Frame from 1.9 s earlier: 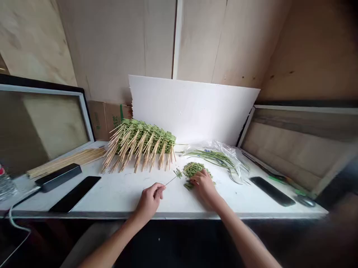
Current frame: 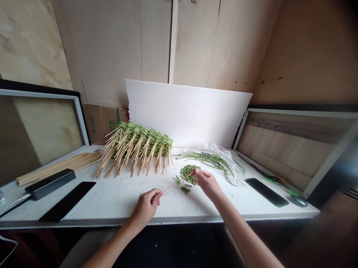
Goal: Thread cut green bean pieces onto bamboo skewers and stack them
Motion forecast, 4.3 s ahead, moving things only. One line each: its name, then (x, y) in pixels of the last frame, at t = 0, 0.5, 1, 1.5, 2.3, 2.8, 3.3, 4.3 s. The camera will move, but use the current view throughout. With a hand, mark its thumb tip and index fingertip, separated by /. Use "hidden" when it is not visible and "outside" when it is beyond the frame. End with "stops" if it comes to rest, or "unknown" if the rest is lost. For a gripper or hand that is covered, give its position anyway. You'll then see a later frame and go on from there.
cut green bean piece: (195, 172) (194, 172) (193, 172) (191, 174) (180, 177) (177, 173) hidden hidden
cut green bean piece: hidden hidden hidden hidden hidden (188, 186) (197, 171) (196, 171)
right hand: (196, 171)/(193, 171) (195, 171)/(192, 171) (195, 170)/(193, 171) (193, 172)/(190, 172) (183, 178)/(180, 177) (188, 185)/(189, 187) (198, 170)/(195, 172) (199, 168)/(194, 170)

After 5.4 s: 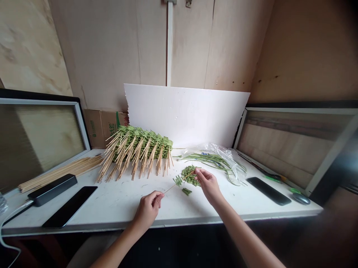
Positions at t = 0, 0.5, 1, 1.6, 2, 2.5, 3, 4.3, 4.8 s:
cut green bean piece: (196, 171) (194, 172) (190, 176) (182, 176) (179, 176) hidden hidden hidden hidden
cut green bean piece: hidden hidden hidden (188, 191) (188, 191) (192, 178) (197, 173) (196, 173) (195, 175)
right hand: (196, 170)/(193, 171) (195, 171)/(192, 172) (190, 175)/(186, 176) (188, 175)/(184, 174) (190, 192)/(189, 193) (191, 178)/(191, 177) (198, 173)/(196, 170) (197, 174)/(196, 172) (195, 174)/(193, 173)

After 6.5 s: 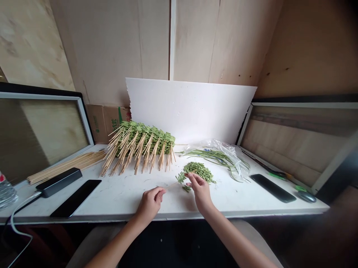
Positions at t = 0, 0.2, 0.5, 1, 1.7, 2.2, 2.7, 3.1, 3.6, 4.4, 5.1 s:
cut green bean piece: hidden hidden (188, 188) (189, 187) (198, 170) (198, 169) (198, 169) (198, 170) (194, 171) (187, 176) (183, 170)
right hand: (189, 174)/(186, 174) (187, 176)/(184, 176) (188, 174)/(186, 175) (190, 186)/(192, 187) (201, 168)/(197, 169) (201, 168)/(197, 168) (201, 167)/(196, 169) (199, 169)/(196, 170) (197, 170)/(193, 171) (188, 176)/(186, 178) (188, 188)/(189, 190)

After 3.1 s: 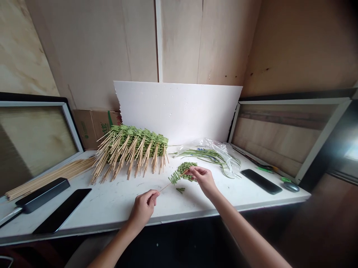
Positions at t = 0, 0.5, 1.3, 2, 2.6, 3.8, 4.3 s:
cut green bean piece: (189, 170) (186, 172) (179, 177) (176, 171) hidden hidden hidden
cut green bean piece: (182, 189) (182, 189) (182, 189) (182, 188) (189, 172) stops
right hand: (191, 169)/(188, 170) (188, 170)/(185, 171) (180, 177)/(179, 179) (181, 188)/(183, 190) (190, 171)/(188, 172) (192, 166)/(189, 169) (191, 168)/(189, 169)

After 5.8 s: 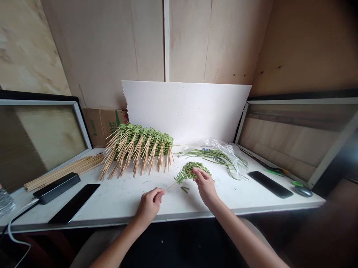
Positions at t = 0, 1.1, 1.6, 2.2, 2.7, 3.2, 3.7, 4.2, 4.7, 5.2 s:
cut green bean piece: (186, 188) (186, 188) (187, 179) (195, 168) (194, 169) (195, 169) (195, 170) (192, 171) (190, 173) hidden
right hand: (194, 169)/(192, 169) (187, 182)/(186, 180) (187, 180)/(186, 181) (198, 166)/(195, 167) (197, 167)/(194, 168) (198, 167)/(194, 169) (197, 168)/(194, 168) (196, 169)/(192, 169) (194, 170)/(191, 171) (191, 170)/(187, 173)

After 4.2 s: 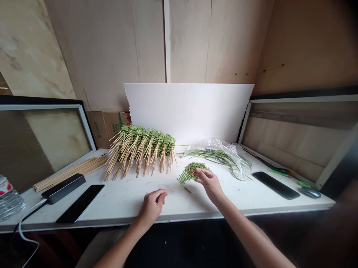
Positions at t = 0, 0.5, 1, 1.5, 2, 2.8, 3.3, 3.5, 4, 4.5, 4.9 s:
cut green bean piece: (188, 191) (188, 191) (188, 191) (188, 188) (194, 173) (199, 169) (197, 169) (197, 170) (195, 171) (191, 173) (190, 173)
right hand: (198, 170)/(195, 170) (196, 171)/(193, 172) (193, 171)/(189, 174) (188, 188)/(188, 190) (194, 173)/(193, 173) (200, 168)/(198, 168) (199, 168)/(196, 169) (199, 168)/(196, 169) (198, 170)/(195, 171) (196, 171)/(194, 174) (191, 173)/(190, 174)

